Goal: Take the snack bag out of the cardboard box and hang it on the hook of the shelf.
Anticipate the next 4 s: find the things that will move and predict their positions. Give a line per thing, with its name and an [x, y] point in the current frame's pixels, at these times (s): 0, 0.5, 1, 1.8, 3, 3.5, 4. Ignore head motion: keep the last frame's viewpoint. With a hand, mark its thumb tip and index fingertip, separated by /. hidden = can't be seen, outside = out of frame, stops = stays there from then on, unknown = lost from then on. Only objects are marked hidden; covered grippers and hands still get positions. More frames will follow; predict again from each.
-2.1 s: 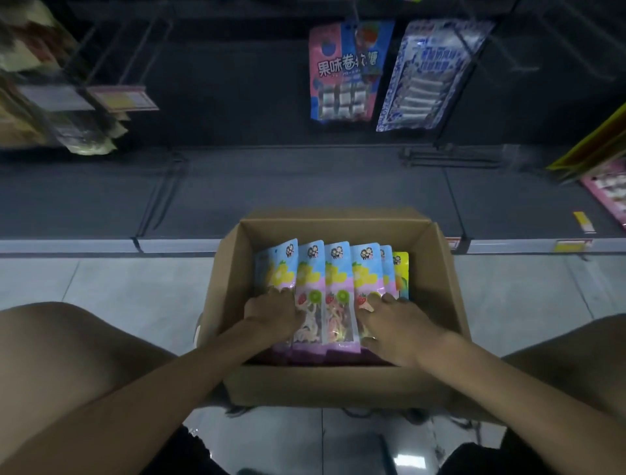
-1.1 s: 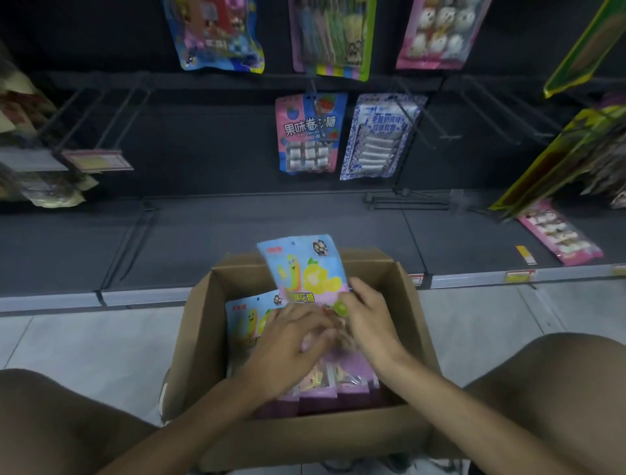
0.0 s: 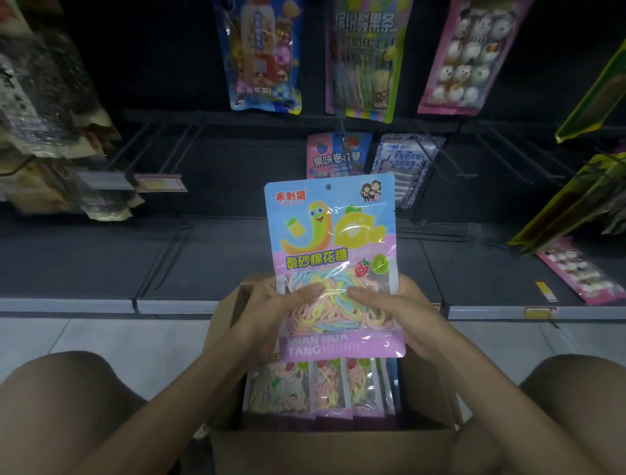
blue and pink marshmallow snack bag: [335, 266] [338, 243] [349, 100] outside outside outside outside
left hand: [320, 294]/[323, 285] [296, 168]/[302, 172] outside outside outside outside outside
right hand: [350, 294]/[348, 280] [354, 278]/[358, 268] outside outside outside outside outside

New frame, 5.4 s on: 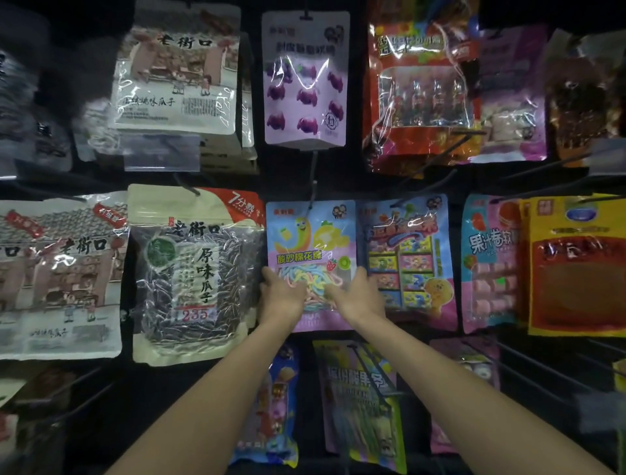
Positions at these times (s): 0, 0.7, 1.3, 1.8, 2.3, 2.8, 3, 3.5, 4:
left hand: [302, 279]/[264, 269] [322, 320]/[311, 273] [316, 342]/[313, 297] outside/[316, 368] unknown
right hand: [328, 286]/[354, 275] [327, 290]/[356, 281] [352, 309]/[366, 286] [355, 452]/[384, 324] unknown

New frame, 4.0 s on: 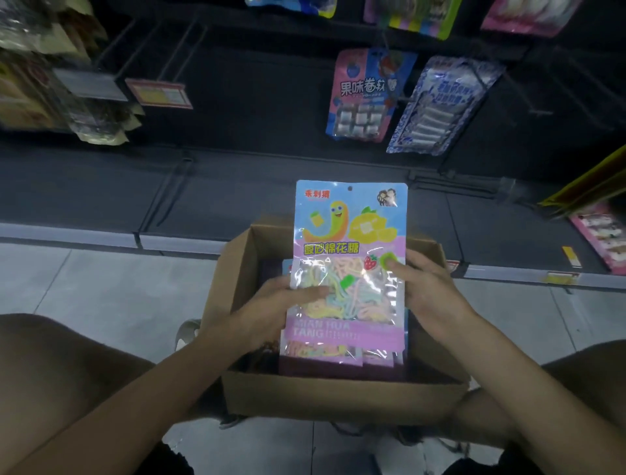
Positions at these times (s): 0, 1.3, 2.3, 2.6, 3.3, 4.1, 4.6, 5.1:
blue and pink marshmallow snack bag: [348, 266] [474, 241] hidden hidden hidden hidden hidden hidden
left hand: [326, 290]/[330, 286] [345, 211]/[372, 218] outside unknown
right hand: [384, 261]/[378, 254] [437, 224]/[413, 244] outside unknown

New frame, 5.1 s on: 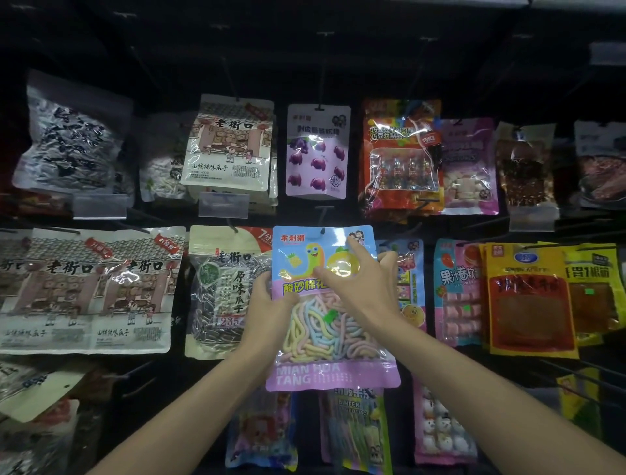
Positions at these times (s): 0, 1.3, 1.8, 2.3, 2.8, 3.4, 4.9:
blue and pink marshmallow snack bag: [329, 308] [324, 289] [319, 292] [318, 291] [318, 292] [317, 291] [326, 380]
left hand: [298, 292]/[288, 274] [309, 305]/[291, 279] [308, 308]/[296, 286] [307, 313]/[292, 283] [313, 344]/[313, 304] [311, 354]/[317, 312] outside
right hand: [316, 265]/[351, 234] [342, 304]/[352, 270] [333, 308]/[348, 276] [329, 316]/[342, 284] [347, 334]/[337, 290] [349, 333]/[332, 298] outside

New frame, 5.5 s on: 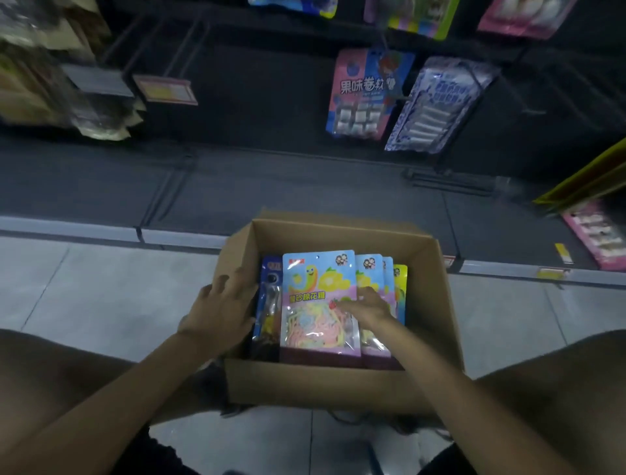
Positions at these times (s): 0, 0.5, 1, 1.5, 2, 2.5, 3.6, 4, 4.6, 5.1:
blue and pink marshmallow snack bag: [320, 307] [313, 300] [341, 257] [340, 252] [365, 236] [393, 217] hidden hidden hidden hidden
left hand: [254, 318]/[256, 286] [260, 294]/[258, 274] [318, 257]/[316, 256] [333, 257]/[331, 250] [331, 215]/[355, 239] [332, 203]/[353, 205] outside unknown
right hand: [332, 304]/[355, 293] [324, 309]/[332, 296] [363, 260]/[358, 250] [363, 244]/[378, 227] unknown

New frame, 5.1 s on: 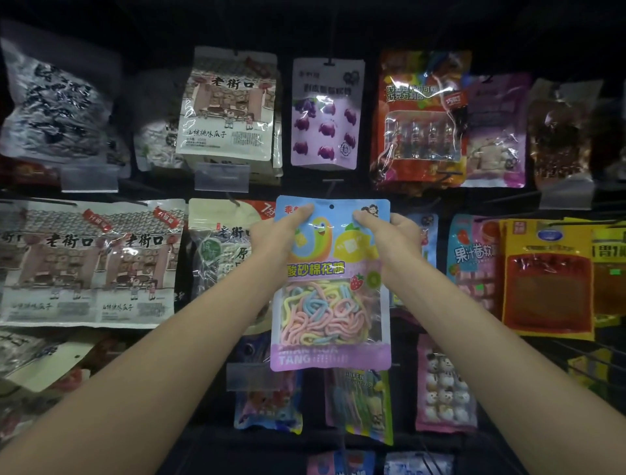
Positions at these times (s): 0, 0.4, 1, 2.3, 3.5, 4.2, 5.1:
blue and pink marshmallow snack bag: [332, 282] [335, 278] [333, 285] [331, 266] [323, 266] stops
left hand: [318, 207]/[298, 222] [321, 192]/[289, 212] [321, 201]/[286, 220] [313, 278]/[289, 261] [316, 299]/[281, 267] [313, 316]/[297, 272] [318, 342]/[325, 297]
right hand: [351, 215]/[359, 220] [354, 208]/[361, 215] [351, 217]/[359, 225] [354, 280]/[369, 263] [339, 294]/[359, 262] [354, 299]/[343, 274] [357, 328]/[342, 287]

